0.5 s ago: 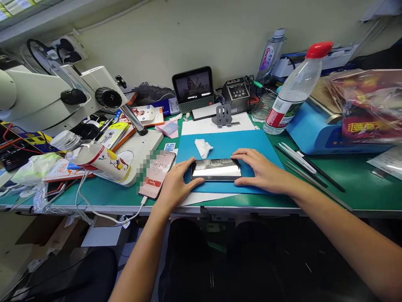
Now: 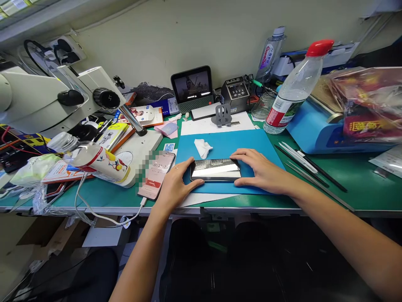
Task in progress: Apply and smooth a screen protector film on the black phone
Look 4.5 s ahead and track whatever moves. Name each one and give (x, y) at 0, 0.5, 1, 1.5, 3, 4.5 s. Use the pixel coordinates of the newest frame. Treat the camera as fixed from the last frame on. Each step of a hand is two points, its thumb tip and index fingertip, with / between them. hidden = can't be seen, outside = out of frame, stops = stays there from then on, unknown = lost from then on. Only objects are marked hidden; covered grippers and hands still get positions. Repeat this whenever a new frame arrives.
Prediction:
right hand: (232, 183)/(226, 158) (232, 182)/(226, 157) (232, 181)/(228, 159) (232, 182)/(227, 158) (232, 181)/(227, 158) (234, 169)/(229, 158)

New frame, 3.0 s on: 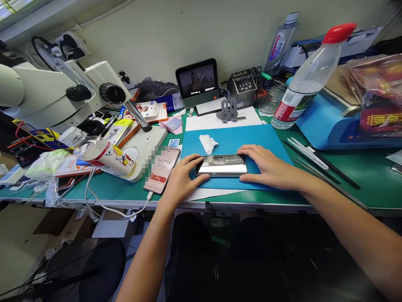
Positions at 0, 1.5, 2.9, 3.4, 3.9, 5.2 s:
white cleaning wipe: (208, 143) (208, 143) (244, 161) (209, 163) (207, 157) (226, 155)
left hand: (207, 173)/(204, 157) (205, 174)/(198, 151) (238, 160)/(237, 165) (205, 162)/(204, 167) (205, 157)/(203, 160) (220, 153)/(219, 157)
right hand: (239, 177)/(233, 154) (241, 165)/(235, 154) (259, 154)/(235, 149) (256, 155)/(235, 149) (258, 153)/(237, 148) (260, 154)/(236, 146)

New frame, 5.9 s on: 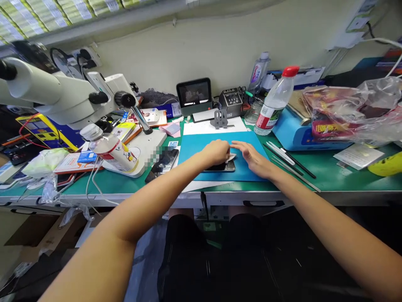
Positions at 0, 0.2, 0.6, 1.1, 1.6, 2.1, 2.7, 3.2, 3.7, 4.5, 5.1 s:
white cleaning wipe: (231, 157) (220, 154) (223, 155) (223, 153) (225, 154) (235, 163) (219, 167) (209, 164) (216, 162) (197, 167) (207, 164)
left hand: (226, 154)/(225, 157) (217, 151)/(216, 153) (221, 152)/(220, 153) (223, 152)/(221, 155) (225, 152)/(224, 155) (232, 161)/(230, 164) (220, 166)/(217, 168) (208, 164)/(206, 166) (212, 163)/(211, 167) (199, 166)/(195, 168) (206, 164)/(203, 165)
right hand: (246, 149)/(226, 147) (249, 146)/(228, 144) (249, 147)/(227, 145) (247, 150)/(226, 145) (247, 153)/(225, 146) (250, 152)/(226, 146) (249, 152)/(226, 145) (248, 150)/(227, 144) (245, 151)/(228, 142) (246, 152)/(226, 144) (226, 172)/(223, 150)

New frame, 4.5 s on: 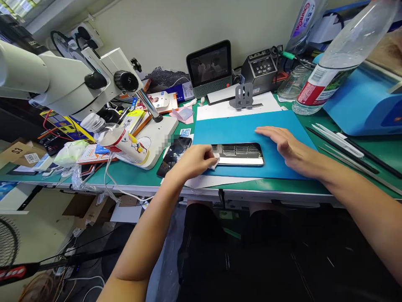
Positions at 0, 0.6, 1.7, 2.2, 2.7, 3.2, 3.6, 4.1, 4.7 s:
white cleaning wipe: (215, 162) (227, 158) (220, 146) (254, 145) (211, 149) (224, 159) (220, 153) (215, 146) (216, 147)
left hand: (218, 160)/(213, 163) (226, 158)/(223, 160) (222, 145)/(217, 146) (250, 147)/(250, 145) (211, 151)/(207, 152) (222, 161)/(219, 164) (261, 155)/(263, 156) (217, 147)/(212, 150) (238, 158)/(233, 160)
right hand: (286, 143)/(253, 132) (253, 169)/(249, 140) (253, 168)/(249, 142) (253, 168)/(249, 139) (254, 169)/(250, 144) (253, 169)/(248, 144) (255, 170)/(251, 134) (255, 170)/(254, 132) (253, 170)/(250, 134)

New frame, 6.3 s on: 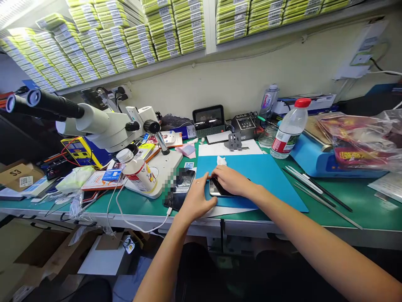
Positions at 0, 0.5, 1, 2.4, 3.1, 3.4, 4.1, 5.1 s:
white cleaning wipe: (221, 161) (221, 161) (221, 167) (223, 183) (248, 186) (249, 185) (240, 179) (223, 187)
left hand: (213, 197)/(210, 172) (219, 196)/(210, 169) (218, 191)/(211, 172) (218, 209)/(219, 185) (246, 216)/(244, 186) (246, 216)/(244, 187) (233, 203)/(238, 184) (214, 214)/(220, 194)
right hand: (217, 176)/(212, 179) (217, 177)/(213, 181) (219, 165)/(219, 169) (212, 205)/(214, 183) (238, 210)/(237, 184) (238, 212)/(239, 186) (226, 203)/(232, 183) (207, 217)/(214, 191)

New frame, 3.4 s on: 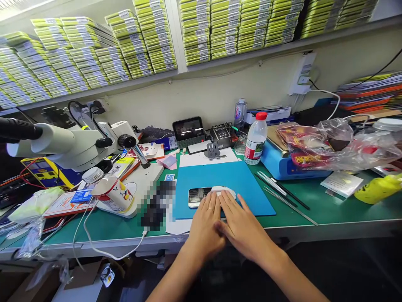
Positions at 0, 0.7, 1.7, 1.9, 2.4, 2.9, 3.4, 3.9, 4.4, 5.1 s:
white cleaning wipe: (223, 192) (215, 186) (198, 196) (200, 190) (216, 194) (212, 191) (196, 185) (196, 190) (198, 194) (205, 193)
left hand: (222, 223)/(220, 194) (210, 211)/(214, 192) (192, 225)/(197, 204) (195, 218)/(199, 198) (216, 220)/(216, 198) (213, 216)/(213, 197) (196, 206)/(196, 190) (193, 212)/(198, 196) (195, 220)/(199, 199) (203, 216)/(206, 197)
right hand: (213, 220)/(215, 193) (201, 212)/(209, 191) (181, 231)/(191, 201) (186, 221)/(195, 196) (206, 225)/(212, 198) (201, 220)/(205, 197) (186, 207)/(188, 190) (184, 212)/(189, 194) (186, 223)/(190, 198) (195, 222)/(196, 197)

